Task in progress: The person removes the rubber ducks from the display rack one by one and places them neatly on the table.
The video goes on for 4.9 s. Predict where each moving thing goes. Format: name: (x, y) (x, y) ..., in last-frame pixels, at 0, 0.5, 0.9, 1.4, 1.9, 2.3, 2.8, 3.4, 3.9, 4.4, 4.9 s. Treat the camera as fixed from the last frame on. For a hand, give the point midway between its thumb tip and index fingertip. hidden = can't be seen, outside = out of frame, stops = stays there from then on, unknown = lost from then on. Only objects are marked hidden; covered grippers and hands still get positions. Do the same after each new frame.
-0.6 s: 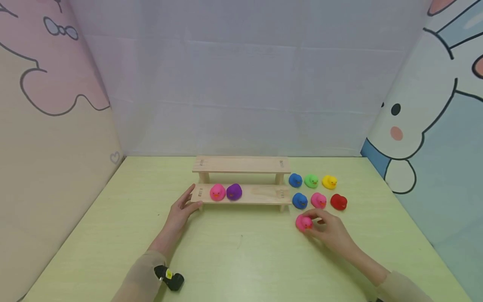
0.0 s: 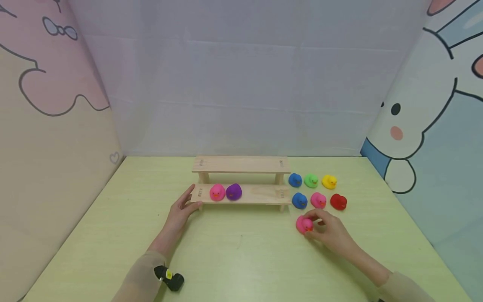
right hand: (303, 225) (304, 226) (305, 226) (303, 221) (301, 214) (283, 205) (258, 197) (243, 191) (232, 189) (229, 191) (229, 191)

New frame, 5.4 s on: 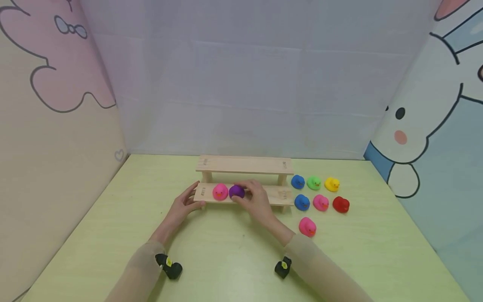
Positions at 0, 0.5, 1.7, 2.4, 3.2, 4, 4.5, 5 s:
purple rubber duck: (237, 192) (236, 192) (237, 192) (239, 192) (270, 190) (308, 194) (322, 197) (332, 209)
right hand: (232, 191) (232, 191) (232, 191) (235, 191) (266, 189) (305, 193) (320, 196) (330, 208)

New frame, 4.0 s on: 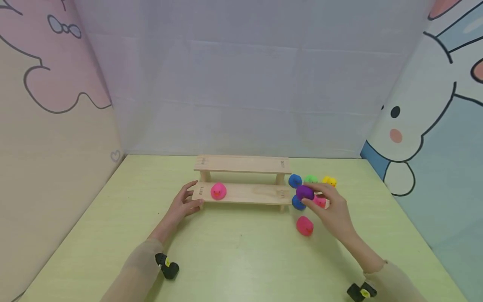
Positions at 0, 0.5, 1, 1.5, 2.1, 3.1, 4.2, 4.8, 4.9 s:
purple rubber duck: (305, 193) (320, 196) (329, 208) (329, 214) (327, 224) (328, 225) stops
right hand: (303, 192) (317, 195) (327, 207) (329, 214) (328, 222) (329, 226) (331, 221) (304, 204) (297, 202)

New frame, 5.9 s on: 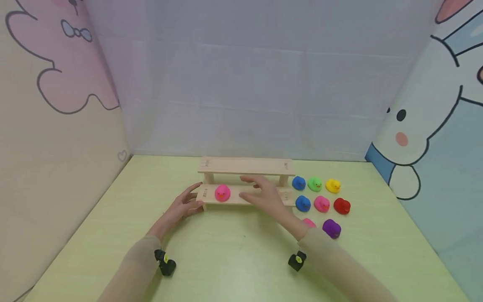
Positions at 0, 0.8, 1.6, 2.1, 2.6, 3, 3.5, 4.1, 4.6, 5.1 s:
pink rubber duck: (223, 193) (222, 194) (225, 193) (239, 190) (259, 188) (274, 191) (301, 199) (336, 210) (349, 216) hidden
right hand: (239, 186) (217, 192) (220, 192) (236, 189) (256, 187) (272, 190) (300, 198) (333, 210) (347, 216) unknown

